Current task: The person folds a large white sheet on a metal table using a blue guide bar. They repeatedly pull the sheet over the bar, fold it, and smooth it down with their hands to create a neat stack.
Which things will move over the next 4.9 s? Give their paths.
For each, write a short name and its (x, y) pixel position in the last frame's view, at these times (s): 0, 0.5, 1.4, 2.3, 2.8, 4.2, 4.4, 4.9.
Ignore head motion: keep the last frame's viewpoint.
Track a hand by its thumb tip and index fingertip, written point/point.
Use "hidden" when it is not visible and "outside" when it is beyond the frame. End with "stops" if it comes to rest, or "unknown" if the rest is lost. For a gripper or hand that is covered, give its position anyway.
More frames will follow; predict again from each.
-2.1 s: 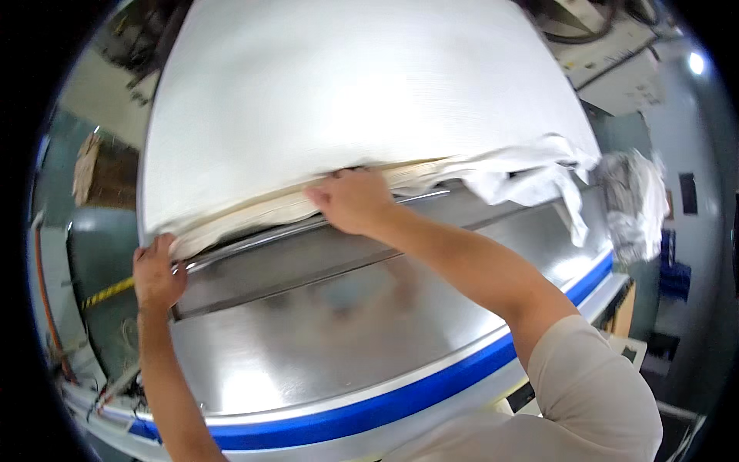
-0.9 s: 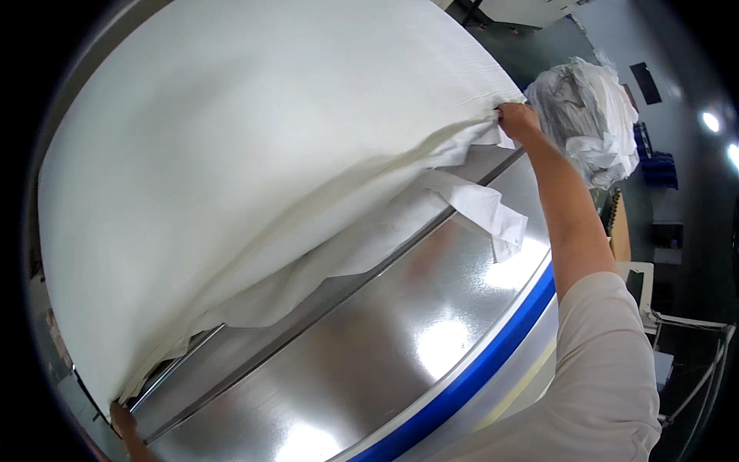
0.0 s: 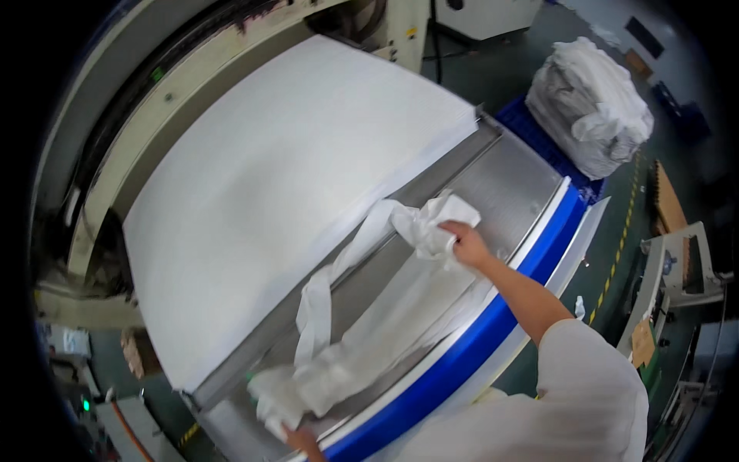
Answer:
ragged bundle of white sheets: (375, 323) (372, 384) (695, 105) hidden hidden hidden hidden hidden
left hand: (299, 421)/(284, 418) (360, 409)/(351, 397) (300, 422)/(303, 412) (370, 411)/(368, 405) (339, 424)/(336, 420) (218, 386)/(206, 381) (192, 379)/(179, 374) (196, 379)/(185, 377)
right hand: (458, 243)/(444, 229) (392, 411)/(367, 380) (689, 202)/(684, 194) (416, 377)/(419, 373) (358, 367)/(361, 361) (183, 355)/(186, 351) stops

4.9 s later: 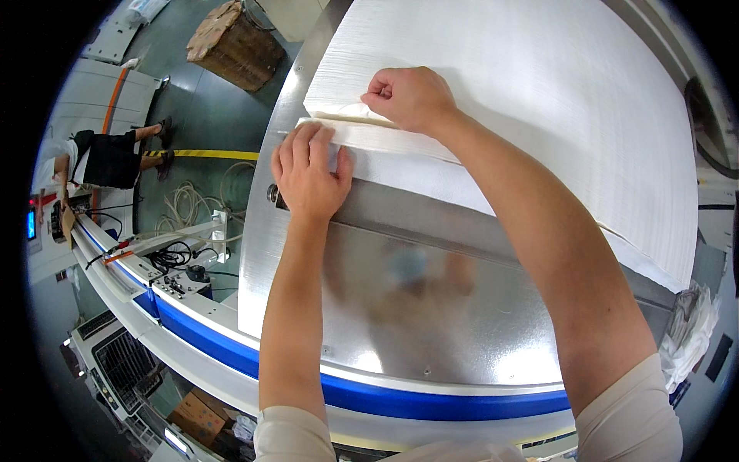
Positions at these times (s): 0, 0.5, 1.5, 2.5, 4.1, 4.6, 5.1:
long stack of folded white sheets: (453, 167) (520, 210) (624, 260) (602, 351) (475, 396) (339, 416) (339, 416)
left hand: (341, 151)/(328, 129) (319, 174)/(320, 151) (278, 119)/(269, 119) (199, 283)/(211, 266) (345, 393)/(342, 381) (411, 310)/(409, 293) (388, 230)/(374, 204)
right hand: (371, 99)/(377, 98) (418, 150)/(436, 166) (674, 284)/(673, 284) (673, 356)/(673, 347) (608, 388)/(608, 387) (580, 331)/(583, 330) (416, 139)/(419, 135)

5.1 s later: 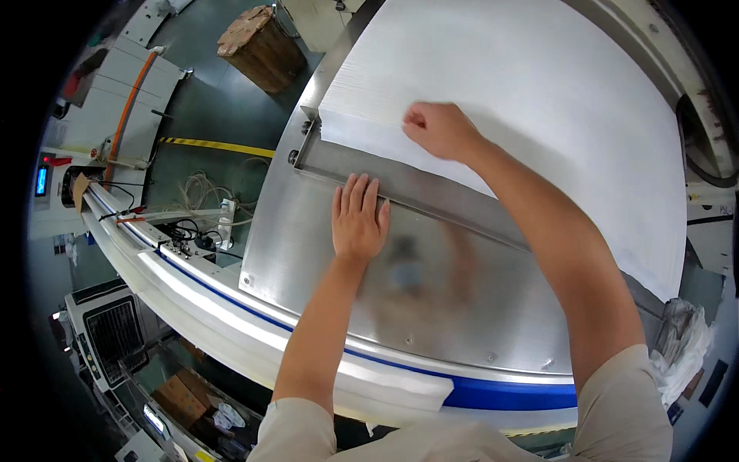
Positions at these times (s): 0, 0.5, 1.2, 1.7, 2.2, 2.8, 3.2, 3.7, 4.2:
long stack of folded white sheets: (456, 165) (456, 165) (438, 151) (542, 207) (621, 249) (641, 245) (647, 301) (533, 406) (507, 406)
left hand: (384, 204)/(374, 181) (383, 206)/(375, 185) (351, 133)/(349, 111) (326, 142)/(340, 116) (300, 105)/(297, 108) (282, 105)/(285, 104) (226, 145)/(232, 136) (238, 338)/(238, 333) (229, 322)/(222, 314)
right hand: (411, 128)/(414, 126) (370, 102)/(374, 99) (371, 97)/(377, 96) (572, 202)/(570, 217) (660, 269)/(658, 276) (671, 300)/(670, 293) (682, 334)/(683, 325) (632, 396)/(631, 394) (621, 404)/(622, 402)

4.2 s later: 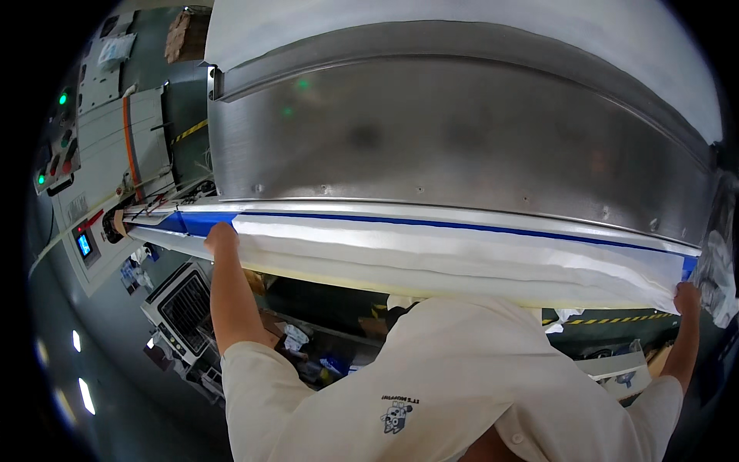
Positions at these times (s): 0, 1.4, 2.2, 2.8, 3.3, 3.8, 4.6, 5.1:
long stack of folded white sheets: (462, 256) (257, 368) outside outside outside outside hidden hidden
left hand: (229, 231)/(225, 228) (306, 230)/(293, 223) (294, 212)/(296, 221) (299, 225)/(290, 229) (298, 220)/(289, 218) (303, 212)/(294, 209) (288, 220)/(288, 222) (278, 228)/(288, 223)
right hand: (679, 295)/(680, 293) (634, 261)/(632, 263) (627, 252)/(619, 242) (621, 242)/(615, 239) (615, 240)/(606, 233) (620, 236)/(613, 230) (617, 243)/(613, 238) (610, 246)/(612, 252)

